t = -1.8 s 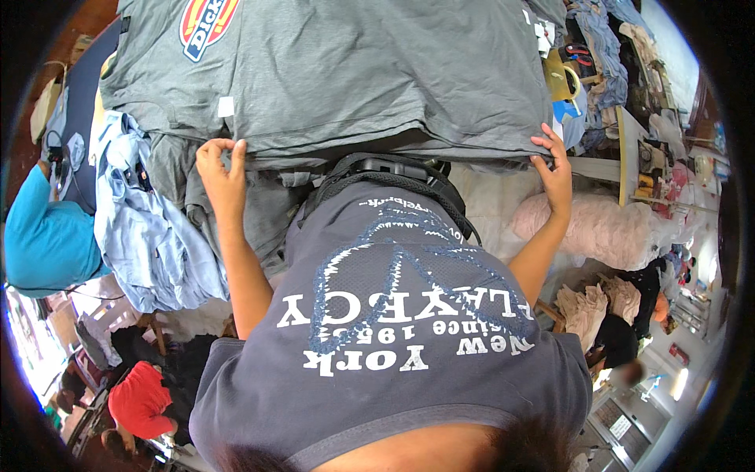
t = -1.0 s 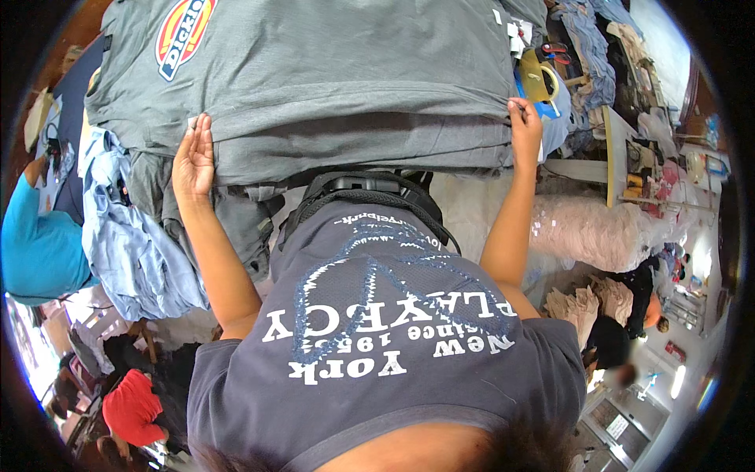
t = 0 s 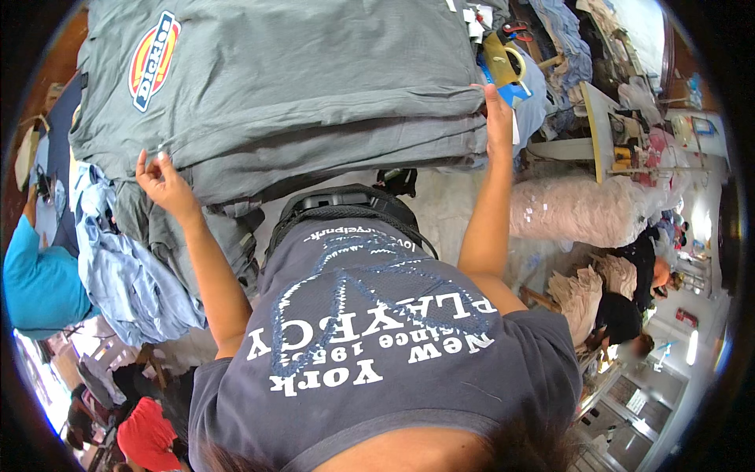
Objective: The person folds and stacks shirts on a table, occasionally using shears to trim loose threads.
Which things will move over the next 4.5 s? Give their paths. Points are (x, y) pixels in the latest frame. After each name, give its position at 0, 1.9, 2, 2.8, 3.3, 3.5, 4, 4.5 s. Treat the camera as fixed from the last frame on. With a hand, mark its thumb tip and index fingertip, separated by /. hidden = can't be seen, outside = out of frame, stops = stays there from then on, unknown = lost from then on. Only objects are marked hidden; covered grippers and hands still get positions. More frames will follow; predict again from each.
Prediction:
gray sleeveless Dickies shirt: (319, 59) (307, 75) (316, 62) (311, 72) (456, 274) (348, 185) (374, 60) (325, 82)
left hand: (161, 157)/(147, 153) (385, 240)/(392, 211) (370, 217)/(376, 189) (222, 88)/(164, 98) (168, 310)/(72, 363) (243, 157)/(343, 124) (129, 86)/(128, 47) unknown
right hand: (489, 87)/(474, 88) (307, 154)/(298, 133) (310, 134)/(303, 113) (369, 106)/(365, 76) (469, 228)/(438, 192) (407, 243)/(375, 228) unknown

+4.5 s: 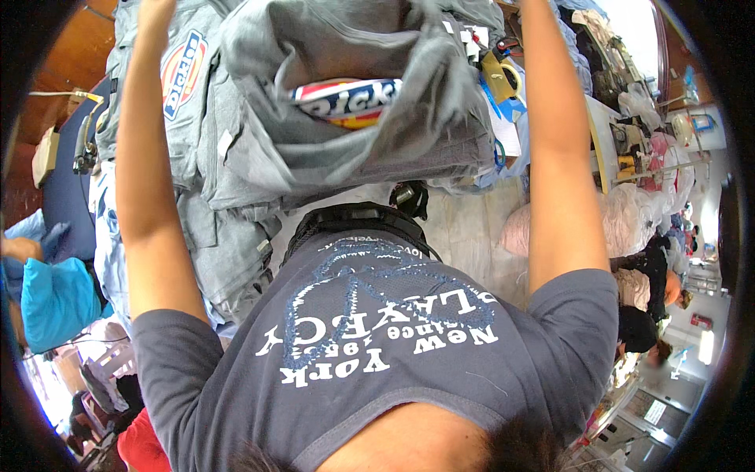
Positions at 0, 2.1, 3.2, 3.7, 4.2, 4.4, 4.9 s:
gray sleeveless Dickies shirt: (348, 100) (108, 21) (327, 93) (348, 97) (348, 83) (355, 126) (341, 123)
left hand: outside (90, 93)/(89, 80) (207, 187)/(202, 183) (197, 192)/(193, 184) (186, 148)/(176, 136) (150, 237)/(142, 215) (219, 117)/(209, 122)
right hand: outside outside (490, 149)/(497, 141) (494, 156)/(509, 149) (518, 135)/(520, 123) (558, 204)/(553, 189) (449, 93)/(462, 84)

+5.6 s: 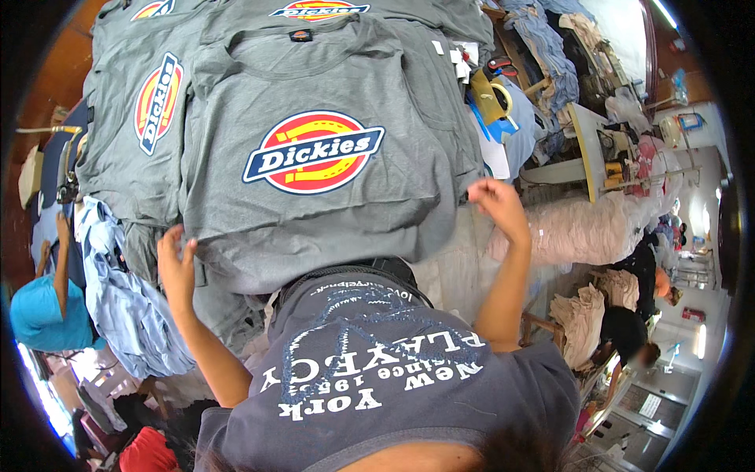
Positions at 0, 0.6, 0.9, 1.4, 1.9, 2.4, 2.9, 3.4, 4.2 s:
gray sleeveless Dickies shirt: (319, 177) (317, 174) (309, 183) (314, 174) (311, 170) (342, 239) (382, 260) (369, 274) (331, 184)
left hand: (193, 240)/(182, 228) (186, 221)/(181, 219) (190, 231)/(181, 218) (197, 130)/(193, 123) (213, 100)/(214, 98) (319, 260)/(322, 259) (283, 250)/(312, 245) (208, 311)/(214, 293) (198, 94)/(236, 96)
right hand: (472, 193)/(474, 190) (425, 165)/(435, 130) (433, 183)/(442, 170) (429, 101)/(435, 96) (376, 101)/(362, 107) (442, 283)/(430, 281) (466, 262)/(450, 257) (529, 264)/(511, 248) (447, 60)/(424, 66)

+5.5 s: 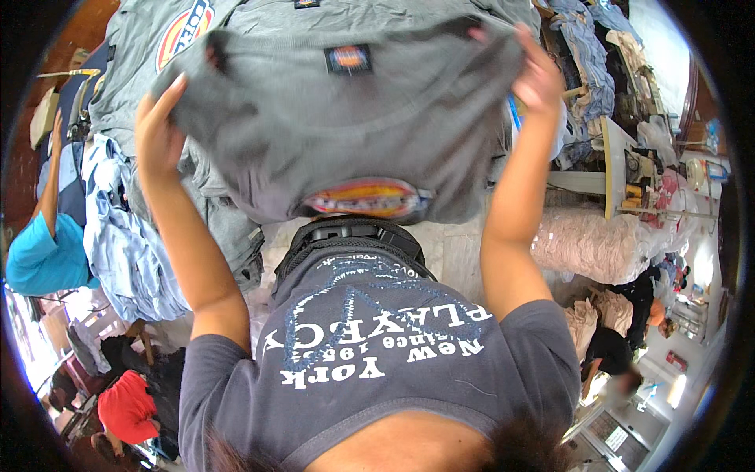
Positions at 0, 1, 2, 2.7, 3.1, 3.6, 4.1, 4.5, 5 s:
gray sleeveless Dickies shirt: (354, 153) (351, 134) (347, 128) (350, 128) (340, 123) (334, 125) (346, 125) stops
left hand: (184, 82)/(196, 65) (250, 33)/(229, 34) (239, 20)/(227, 23) (253, 30)/(240, 29) (444, 137)/(451, 97) (438, 134)/(446, 91) (218, 73)/(216, 77) (211, 56)/(228, 60) (197, 27)/(247, 26)
right hand: (538, 43)/(508, 33) (407, 21)/(422, 13) (417, 7)/(423, 4) (403, 13)/(421, 8) (408, 3)/outside (396, 7)/(409, 2) (457, 38)/(455, 47) (460, 20)/(438, 28) outside/(431, 7)

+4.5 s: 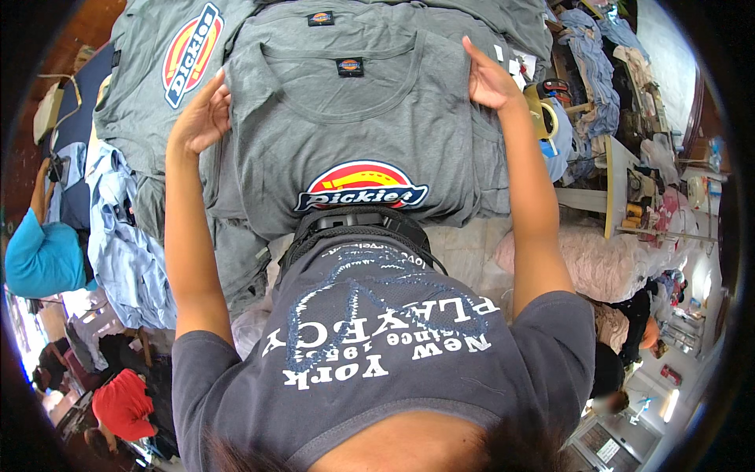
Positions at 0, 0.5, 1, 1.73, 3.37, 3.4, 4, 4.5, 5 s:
gray sleeveless Dickies shirt: (356, 147) (355, 143) (366, 157) (359, 188) (352, 118) (353, 121) (344, 121) (344, 112) (346, 105)
left hand: (218, 74)/(235, 78) (203, 41)/(255, 41) (277, 118)/(337, 100) (381, 277)/(386, 178) (217, 223)/(221, 220) (218, 222)/(223, 219) (238, 245)/(240, 229) (226, 92)/(225, 73) (241, 55)/(234, 31)
right hand: (472, 43)/(450, 51) (473, 16)/(444, 27) (478, 133)/(397, 96) (395, 251)/(365, 176) (452, 226)/(450, 221) (451, 226)/(450, 221) (459, 240)/(455, 233) (467, 113)/(471, 84) (459, 74)/(458, 58)

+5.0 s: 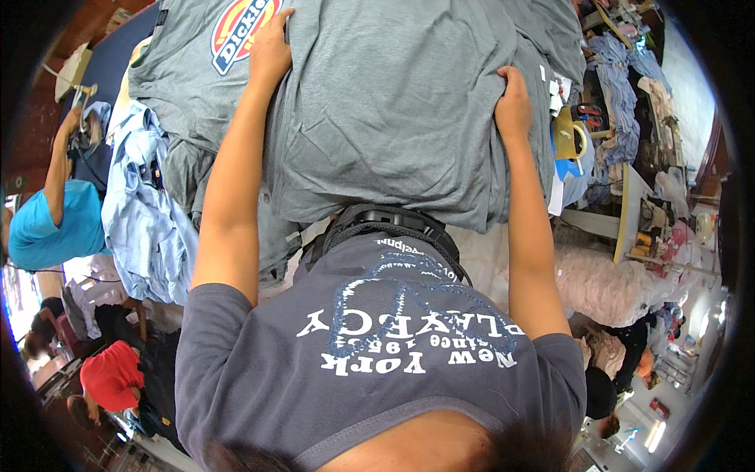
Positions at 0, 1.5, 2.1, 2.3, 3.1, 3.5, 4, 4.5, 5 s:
gray sleeveless Dickies shirt: (395, 100) (389, 104) (395, 114) (405, 126) (452, 283) (404, 111) (391, 117) (395, 125) (395, 122)
left hand: (295, 35)/(292, 10) (250, 49)/(251, 37) (275, 213)/(267, 209) (256, 234)/(242, 226) outside/(155, 456) (272, 9)/outside (488, 167)/(491, 148) (475, 176)/(469, 153) (265, 140)/(239, 137)
right hand: (504, 86)/(504, 72) (550, 90)/(547, 90) (478, 240)/(483, 231) (492, 260)/(501, 250) (606, 394)/(601, 394) (557, 77)/(543, 68) (503, 185)/(507, 172) (486, 194)/(493, 187) (498, 183)/(509, 170)

